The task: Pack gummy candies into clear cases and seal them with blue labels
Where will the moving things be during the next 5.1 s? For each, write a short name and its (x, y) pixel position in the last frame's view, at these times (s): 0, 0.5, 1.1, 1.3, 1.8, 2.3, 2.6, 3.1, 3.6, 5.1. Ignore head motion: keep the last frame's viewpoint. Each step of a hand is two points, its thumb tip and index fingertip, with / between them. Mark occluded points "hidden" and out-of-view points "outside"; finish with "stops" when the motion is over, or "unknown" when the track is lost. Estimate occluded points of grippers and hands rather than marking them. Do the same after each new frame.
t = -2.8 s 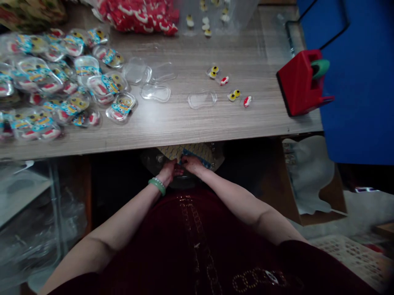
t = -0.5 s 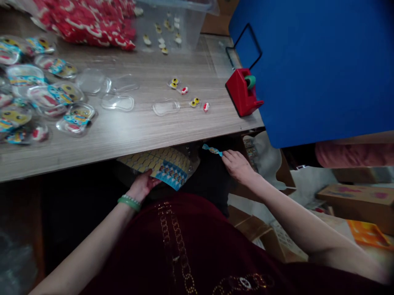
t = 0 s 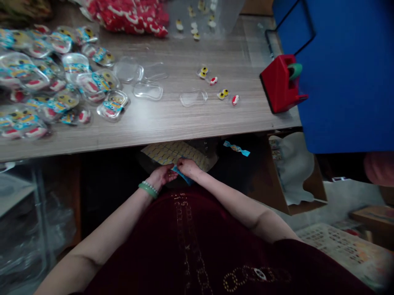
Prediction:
yellow backing sheet with blue labels: (175, 157) (175, 155) (172, 154) (171, 154) (171, 155) (173, 156) (185, 160) (194, 159) (194, 159) (181, 172)
blue bow-shaped label: hidden hidden hidden hidden hidden hidden (189, 164) (210, 166) (204, 156) (186, 156)
left hand: (175, 164)/(174, 166) (180, 162)/(178, 168) (180, 161)/(180, 166) (182, 161)/(181, 164) (181, 160)/(180, 165) (181, 160)/(181, 165) (171, 162)/(171, 161) (178, 162)/(178, 158) (185, 167)/(185, 160) (172, 148)/(176, 142)
right hand: (178, 167)/(175, 168) (180, 168)/(178, 171) (182, 164)/(181, 167) (183, 167)/(180, 168) (181, 165)/(180, 167) (182, 163)/(184, 163) (191, 163)/(192, 163) (218, 166)/(219, 165) (205, 156)/(205, 159) (192, 147)/(192, 146)

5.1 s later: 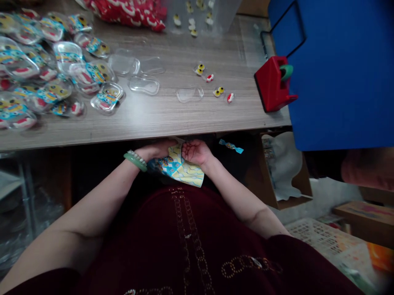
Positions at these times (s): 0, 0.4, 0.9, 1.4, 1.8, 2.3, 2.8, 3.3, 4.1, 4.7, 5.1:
clear case with eye and mouth gummies: (224, 94) (224, 94) (224, 94) (224, 94) (224, 94) (224, 94) (222, 92) (215, 102) (213, 101) (188, 128) (178, 158)
clear plastic lid: (190, 94) (190, 94) (190, 94) (190, 94) (190, 94) (190, 94) (190, 94) (190, 94) (214, 98) (188, 127) (178, 156)
yellow backing sheet with blue labels: (177, 167) (184, 162) (187, 154) (175, 154) (174, 146) stops
blue bow-shaped label: (183, 152) (186, 151) (179, 152) (188, 152) (217, 158) (225, 171) (230, 174) stops
left hand: (169, 144)/(173, 138) (173, 151)/(169, 139) (167, 164)/(174, 149) (162, 156)/(161, 144) (177, 163)/(178, 158) (178, 171)/(179, 168) (180, 173)/(183, 171) (185, 171)/(185, 167) (190, 166)/(189, 163) (193, 139)/(194, 138) (185, 158)/(183, 160)
right hand: (188, 144)/(189, 142) (194, 144)/(196, 143) (191, 144)/(194, 145) (194, 154)/(193, 154) (226, 163)/(220, 162) (235, 192)/(228, 185) (230, 101)/(221, 99) (219, 105)/(219, 99) (214, 103)/(206, 99) (196, 125)/(192, 127) (184, 159)/(185, 156)

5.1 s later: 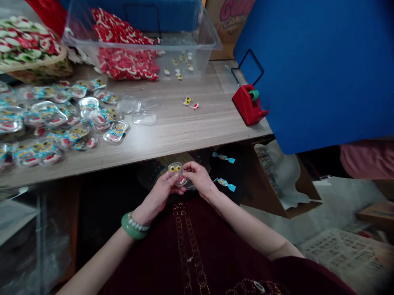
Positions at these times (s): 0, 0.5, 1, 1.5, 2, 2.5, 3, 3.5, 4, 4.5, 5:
clear case with eye and mouth gummies: (177, 174) (184, 177) (186, 175) (186, 178) (188, 180) (188, 181) (187, 181) (186, 182) (180, 175) (183, 177) (188, 179)
clear plastic lid: (177, 172) (184, 177) (186, 175) (186, 178) hidden hidden hidden hidden hidden hidden hidden
blue bow-shaped label: (225, 184) (225, 184) (225, 184) (220, 179) (188, 177) (189, 178) (187, 178) (185, 178) (182, 175) (182, 175) (186, 178)
left hand: (182, 173)/(182, 175) (185, 179)/(183, 179) (187, 178)/(184, 178) (188, 179)/(185, 180) (189, 183)/(187, 184) (191, 185)/(189, 188) (190, 183)/(187, 187) (188, 181)/(185, 185) (180, 173)/(177, 178) (182, 174)/(182, 179) (189, 178)/(187, 183)
right hand: (182, 174)/(183, 171) (186, 176)/(188, 178) (204, 176)/(202, 174) (224, 179)/(223, 183) (187, 181)/(192, 185) (190, 181)/(194, 183) (189, 181)/(193, 183) (188, 182)/(190, 185) (198, 174)/(199, 169) (190, 179)/(192, 179) (190, 182)/(190, 177)

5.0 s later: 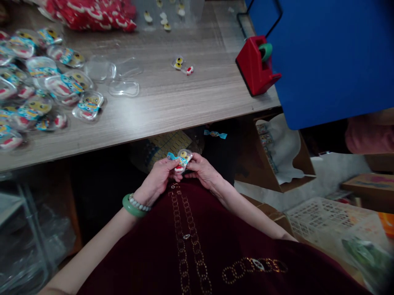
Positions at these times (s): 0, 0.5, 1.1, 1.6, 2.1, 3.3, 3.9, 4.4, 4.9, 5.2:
clear case with eye and mouth gummies: (182, 161) (182, 161) (182, 162) (179, 164) (161, 151) (102, 108) stops
clear case with eye and mouth gummies: (183, 66) (183, 66) (183, 66) (183, 66) (183, 66) (179, 64) (161, 107) (163, 153) (168, 155) (173, 160)
clear plastic lid: (124, 88) (124, 88) (124, 88) (124, 88) (124, 88) (177, 69) (160, 107) (163, 152) (168, 153) (173, 158)
blue bow-shaped label: (180, 160) (180, 160) (181, 162) (178, 165) (162, 150) (102, 108) stops
left hand: (183, 159)/(181, 165) (182, 159)/(181, 163) (177, 158)/(172, 159) (181, 165)/(179, 159) (166, 149)/(167, 151) (118, 114)/(115, 127) (164, 132)/(172, 135) (164, 152)/(167, 154) (172, 157)/(170, 160) (176, 161)/(173, 163)
right hand: (184, 164)/(185, 159) (183, 163)/(183, 163) (183, 165)/(183, 162) (180, 166)/(178, 160) (165, 149)/(168, 154) (186, 62)/(184, 69) (164, 114)/(159, 101) (165, 148)/(167, 146) (173, 152)/(173, 154) (219, 133)/(217, 129)

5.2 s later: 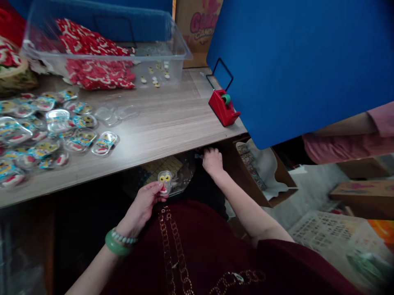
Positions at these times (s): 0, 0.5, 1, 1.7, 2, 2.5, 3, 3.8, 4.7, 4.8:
blue bow-shaped label: (201, 156) (198, 158) (161, 181) (163, 181) (162, 180) (160, 179) (157, 182) (161, 184) (167, 186) (166, 183)
left hand: (166, 183)/(164, 187) (166, 184)/(164, 187) (165, 186)/(164, 190) (168, 183)/(167, 189) (168, 182)/(167, 188) (161, 179)/(160, 185) (159, 179)/(159, 185) (166, 181)/(165, 188) (168, 184)/(168, 184) (167, 185)/(168, 184)
right hand: (204, 156)/(203, 153) (204, 157)/(201, 158) (167, 182)/(166, 185) (170, 180)/(169, 183) (170, 180)/(169, 183) (172, 177)/(172, 165) (170, 182)/(170, 182) (169, 189)/(166, 187) (167, 185)/(167, 184) (167, 186)/(167, 185)

